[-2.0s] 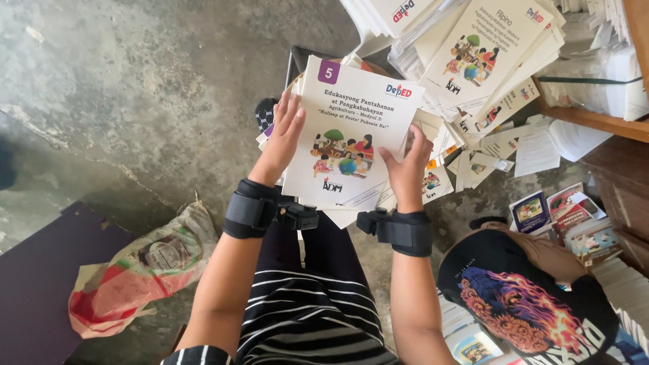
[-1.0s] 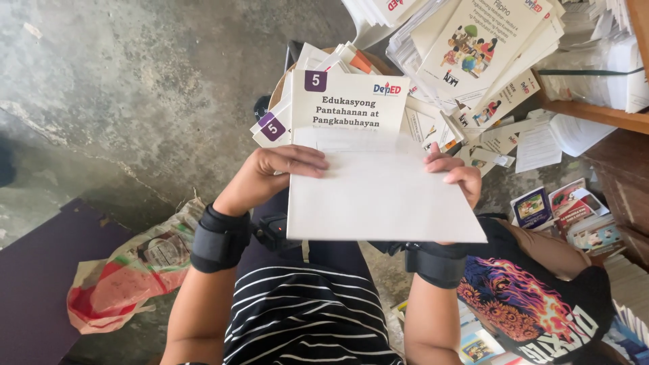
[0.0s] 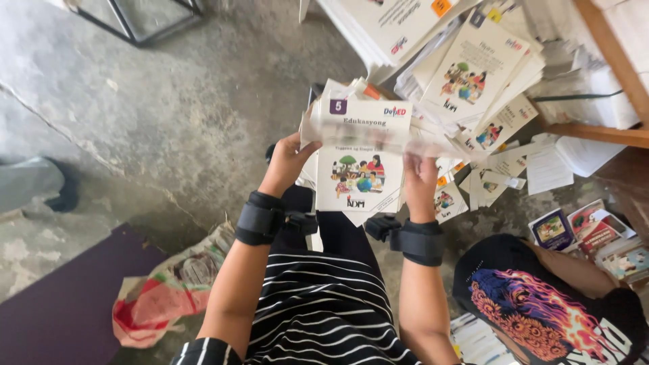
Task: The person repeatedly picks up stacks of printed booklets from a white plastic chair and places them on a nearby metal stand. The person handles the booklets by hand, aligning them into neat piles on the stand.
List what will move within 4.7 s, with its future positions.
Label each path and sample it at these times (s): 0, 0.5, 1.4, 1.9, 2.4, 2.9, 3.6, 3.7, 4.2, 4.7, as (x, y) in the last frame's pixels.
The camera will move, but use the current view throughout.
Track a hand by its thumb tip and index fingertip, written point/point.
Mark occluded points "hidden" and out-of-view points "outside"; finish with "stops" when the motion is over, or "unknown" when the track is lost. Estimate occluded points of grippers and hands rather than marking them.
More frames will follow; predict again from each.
white Agrikultura booklet with purple 5: (377, 135) (300, 97) outside outside (348, 5) outside outside outside outside outside
left hand: (319, 148)/(323, 145) (210, 125)/(211, 114) outside outside outside outside outside outside outside outside
right hand: (404, 156)/(409, 148) (317, 141)/(328, 124) outside outside (361, 17)/(373, 17) outside outside outside outside outside

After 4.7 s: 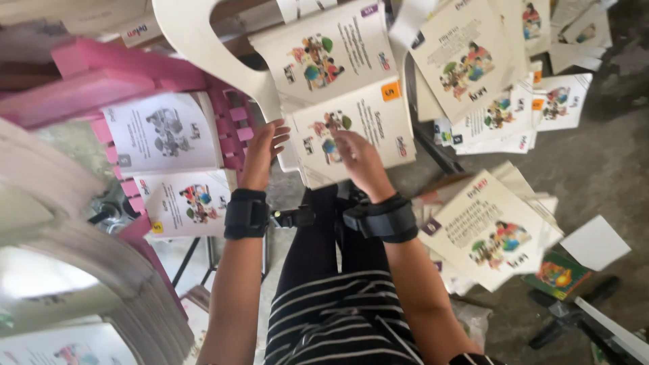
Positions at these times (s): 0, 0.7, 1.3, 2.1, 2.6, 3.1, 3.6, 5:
cream Industrial Arts booklet with purple 5: (489, 230) (489, 230) (489, 230) (498, 134) (508, 134) (525, 164) (451, 233) (220, 318)
left hand: (271, 126)/(281, 121) (231, 311)/(240, 305) (298, 332)/(306, 323) (451, 193)/(440, 181) (479, 185)/(454, 175) (499, 275)/(499, 261) (399, 357)/(397, 343) (176, 316)/(176, 300)
right hand: (338, 147)/(330, 136) (318, 348)/(310, 335) outside/(479, 352) (571, 166)/(577, 139) (600, 164)/(601, 145) outside (545, 346)/(533, 335) outside

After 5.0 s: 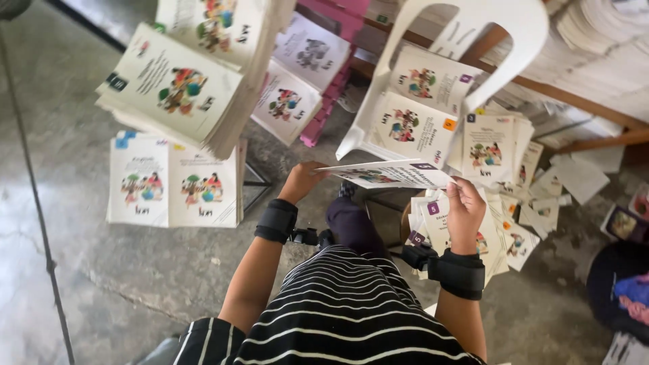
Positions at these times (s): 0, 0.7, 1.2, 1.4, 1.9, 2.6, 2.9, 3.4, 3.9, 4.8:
cream Industrial Arts booklet with purple 5: (387, 174) (400, 92) (412, 70) (416, 66) (432, 62) (412, 80) (410, 64) stops
left hand: (329, 175)/(328, 169) (338, 106)/(338, 110) (366, 78)/(359, 82) (370, 75)/(363, 78) (385, 84)/(379, 81) (367, 114)/(364, 110) (362, 101)/(360, 102) (329, 118)/(331, 117) (329, 120)/(332, 121) (417, 141)/(422, 140)
right hand: (449, 184)/(445, 180) (433, 135)/(428, 137) (416, 128)/(414, 129) (417, 124)/(416, 125) (419, 112)/(425, 104) (399, 113)/(398, 108) (414, 120)/(411, 118) (389, 130)/(385, 126) (423, 152)/(418, 147) (551, 181)/(545, 175)

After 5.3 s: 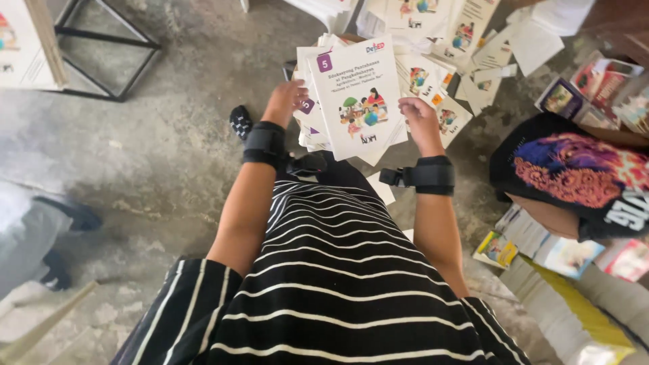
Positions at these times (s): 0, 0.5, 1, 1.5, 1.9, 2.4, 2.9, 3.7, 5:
second white Agrikultura booklet with purple 5: (358, 97) (362, 106) (362, 107) (366, 90) (368, 79) (348, 47) (143, 49) outside outside
left hand: (296, 82)/(303, 82) (324, 97)/(320, 105) (331, 106)/(326, 102) (322, 100)/(320, 86) (324, 97)/(330, 81) (286, 54)/(287, 36) (83, 50)/(89, 31) outside outside
right hand: (405, 107)/(400, 101) (398, 106)/(407, 99) (397, 110)/(401, 101) (421, 88)/(424, 88) (430, 84)/(424, 79) (421, 47)/(438, 2) (134, 37)/(103, 3) outside outside

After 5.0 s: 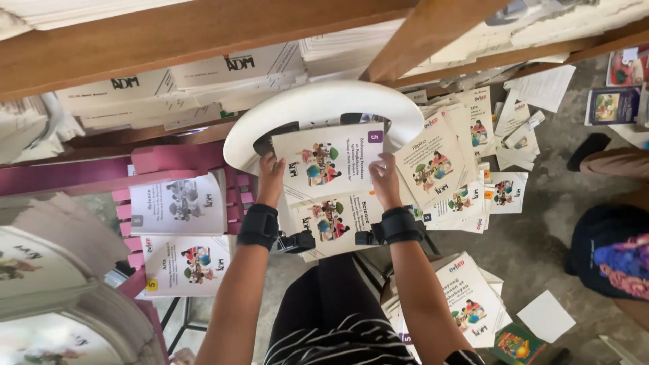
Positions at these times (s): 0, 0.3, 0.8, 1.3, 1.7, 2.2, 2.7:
second white Agrikultura booklet with purple 5: (330, 160) (338, 137) (335, 133) (311, 170) stops
left hand: (283, 159)/(270, 154) (313, 165)/(313, 158) (312, 162)/(314, 150) (288, 201)/(286, 192) (225, 254)/(234, 256) outside/(147, 358) outside
right hand: (370, 165)/(378, 154) (360, 160)/(360, 141) (345, 154)/(345, 140) (346, 209)/(342, 203) (337, 269)/(333, 258) outside outside

